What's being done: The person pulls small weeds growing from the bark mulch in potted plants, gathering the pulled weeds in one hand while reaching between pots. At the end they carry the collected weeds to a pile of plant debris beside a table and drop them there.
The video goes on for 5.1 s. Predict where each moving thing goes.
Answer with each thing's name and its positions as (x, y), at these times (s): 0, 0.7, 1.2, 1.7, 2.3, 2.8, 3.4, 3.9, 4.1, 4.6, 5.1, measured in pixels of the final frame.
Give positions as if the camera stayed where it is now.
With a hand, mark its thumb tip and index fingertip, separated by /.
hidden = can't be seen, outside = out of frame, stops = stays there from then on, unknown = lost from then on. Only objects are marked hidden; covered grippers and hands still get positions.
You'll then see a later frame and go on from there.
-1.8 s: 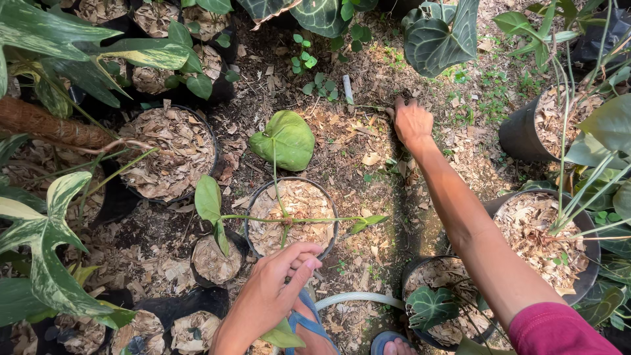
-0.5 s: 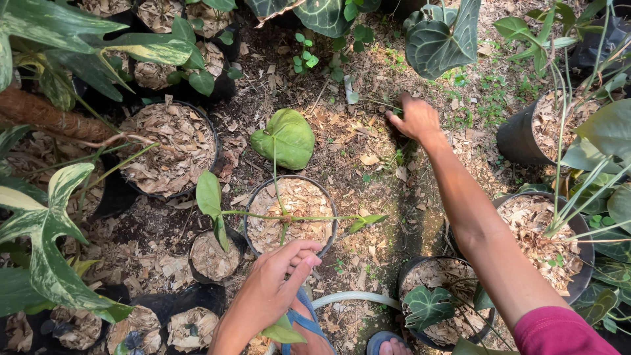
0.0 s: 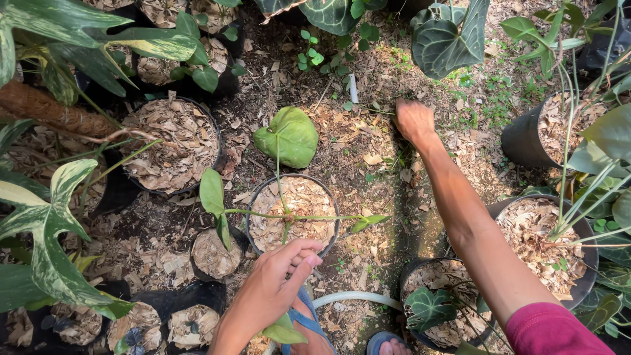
bunch of leafy weeds: (353, 94) (355, 95) (372, 125) (331, 114) (350, 133) (354, 128) (336, 124) (311, 119) (329, 105) (312, 105) (315, 104)
left hand: (312, 260)/(318, 244) (309, 261)/(314, 247) (315, 254)/(318, 242) (300, 251)/(303, 238) (318, 244)/(320, 233) (308, 254)/(317, 240) (303, 252)/(310, 241) (298, 253)/(302, 242) (301, 257)/(305, 246) (297, 251)/(304, 241) (296, 256)/(301, 248)
right hand: (398, 112)/(404, 107) (397, 107)/(391, 93) (385, 91)/(385, 94) (332, 75)/(331, 75) (346, 103)/(355, 94) (339, 111)/(354, 103) (334, 79)/(328, 75) (302, 83)/(299, 78) (346, 68)/(343, 60) (308, 90)/(313, 61) (311, 81)/(316, 92)

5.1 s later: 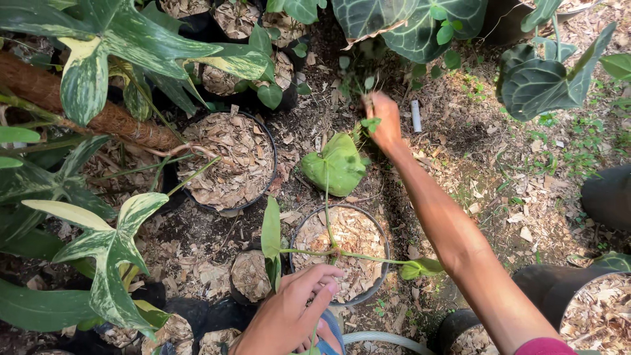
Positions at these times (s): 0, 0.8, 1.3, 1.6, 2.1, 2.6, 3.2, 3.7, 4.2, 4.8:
bunch of leafy weeds: (365, 120) (402, 129) outside outside outside (596, 212) (567, 200) (460, 180) (515, 168) (424, 187)
left hand: (331, 288)/(336, 277) (354, 286)/(357, 274) (401, 277)/(406, 235) (500, 258)/(521, 188) (447, 165)/(453, 136) (565, 239)/(586, 158) (465, 213)/(450, 209) (452, 170)/(464, 165) (475, 227)/(476, 230) (441, 196)/(432, 185)
right hand: (365, 97)/(367, 109) (422, 128)/(431, 145) outside outside outside/(627, 251) (626, 193)/(582, 214) outside/(599, 182) (431, 215)/(458, 165) (535, 160)/(524, 157) (425, 230)/(438, 202)

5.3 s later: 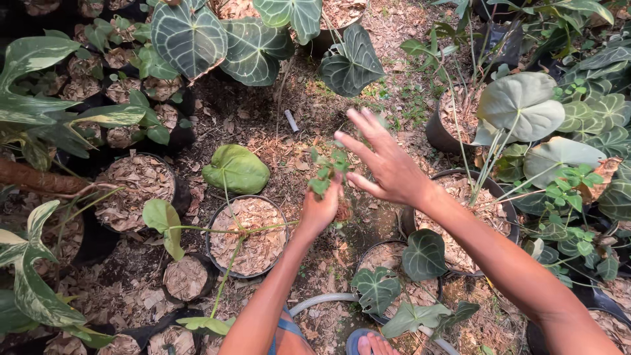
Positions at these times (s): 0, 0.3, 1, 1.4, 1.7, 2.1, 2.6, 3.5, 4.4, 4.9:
bunch of leafy weeds: (327, 173) (312, 168) (273, 193) (268, 204) (260, 215) (251, 215) (254, 215) (270, 211) stops
left hand: (334, 170)/(339, 189) (316, 166)/(322, 177) (274, 177)/(287, 177) (274, 188)/(288, 195) (272, 201)/(285, 209) (262, 202)/(274, 211) (266, 204)/(278, 212) (284, 202)/(294, 211) stops
right hand: (349, 174)/(341, 134) (354, 176)/(341, 168) (362, 155)/(365, 153) (398, 138)/(401, 127) (381, 131)/(389, 115) (400, 102)/(400, 107) (413, 129)/(427, 115) (403, 121)/(414, 122) (403, 124)/(403, 122) (405, 129)/(404, 128)

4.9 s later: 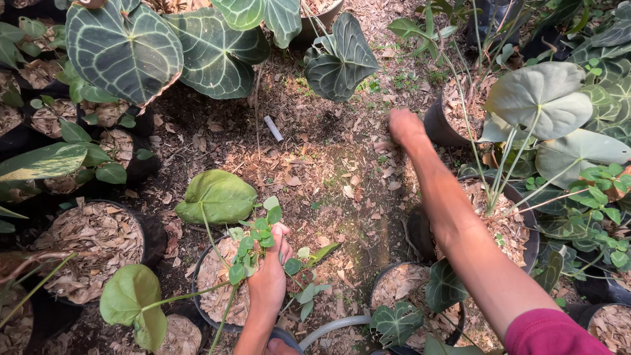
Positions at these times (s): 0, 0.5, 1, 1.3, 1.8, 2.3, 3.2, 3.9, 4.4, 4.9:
bunch of leafy weeds: (260, 243) (273, 238) (266, 239) (274, 233) (274, 234) (265, 241) (269, 234) (287, 217) (278, 230) (244, 258)
left hand: (277, 230)/(288, 234) (287, 226)/(300, 231) (281, 229)/(294, 233) (287, 222)/(299, 228) (287, 224)/(298, 227) (280, 230)/(292, 231) (291, 225)/(281, 213) (289, 194)/(299, 191) (262, 210)/(276, 202) (235, 234)/(255, 224)
right hand: (395, 119)/(394, 117) (395, 121)/(403, 119) (394, 121)/(398, 127) (377, 150)/(384, 151) (367, 163)/(378, 167) (342, 177)/(359, 178) (325, 186)/(338, 191) (297, 242)/(298, 195) (349, 143)/(345, 137) (313, 91)/(326, 77)

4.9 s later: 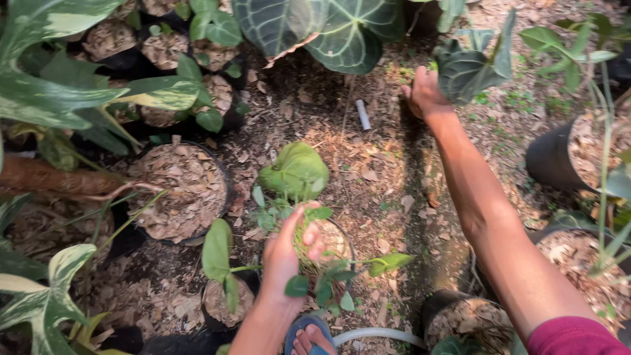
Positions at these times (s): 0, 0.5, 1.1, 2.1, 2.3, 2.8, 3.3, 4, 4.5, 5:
bunch of leafy weeds: (301, 237) (304, 237) (315, 238) (328, 227) (335, 224) (348, 219) (373, 208) (369, 205) (355, 230) (358, 276)
small black pot with dark veined leaves: (471, 327) (471, 327) (471, 327) (471, 327) (471, 327) (471, 327) (471, 327) (471, 327) (471, 327) (436, 323)
left hand: (298, 211)/(318, 206) (304, 214)/(323, 212) (317, 212)/(333, 212) (327, 205)/(346, 206) (334, 201)/(352, 205) (349, 193)/(365, 198) (365, 178)/(381, 193) (378, 186)/(375, 196) (362, 206)/(367, 211) (374, 277)/(381, 279)
right hand: (400, 84)/(418, 73) (417, 81)/(420, 88) (430, 78)/(436, 85) (441, 86)/(446, 77) (433, 92)/(439, 75) (441, 124)/(442, 121) (401, 207)/(400, 196) (467, 250)/(456, 232) outside (444, 354)/outside

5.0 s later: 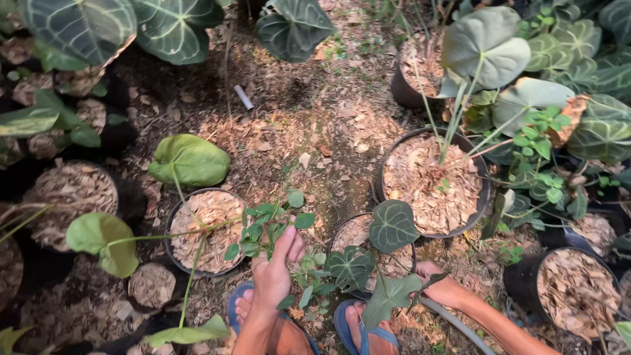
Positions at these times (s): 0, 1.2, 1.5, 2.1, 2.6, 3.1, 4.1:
bunch of leafy weeds: (276, 232) (228, 262) (265, 209) (333, 137) (308, 135) (302, 156) (356, 204)
small black pot with dark veined leaves: (373, 254) (245, 139) stops
large black pot with pale long-stemmed leaves: (432, 183) (432, 183) (432, 183) (406, 187) (369, 177) (359, 181) (356, 181)
tall bright green weed sprig: (538, 133) (538, 133) (538, 133) (538, 133) (538, 133) (538, 133) (455, 140)
left hand: (290, 228)/(297, 228) (232, 238)/(245, 249) (281, 202)/(282, 203) (346, 156)/(337, 170) (317, 146)/(319, 152) (310, 168)/(308, 174) (350, 220)/(346, 205)
right hand: (407, 286)/(410, 287) (293, 172)/(289, 184) (407, 239)/(390, 250) (411, 216)/(403, 220) (367, 216)/(367, 199) (379, 212)/(384, 206) (399, 176)/(394, 171)

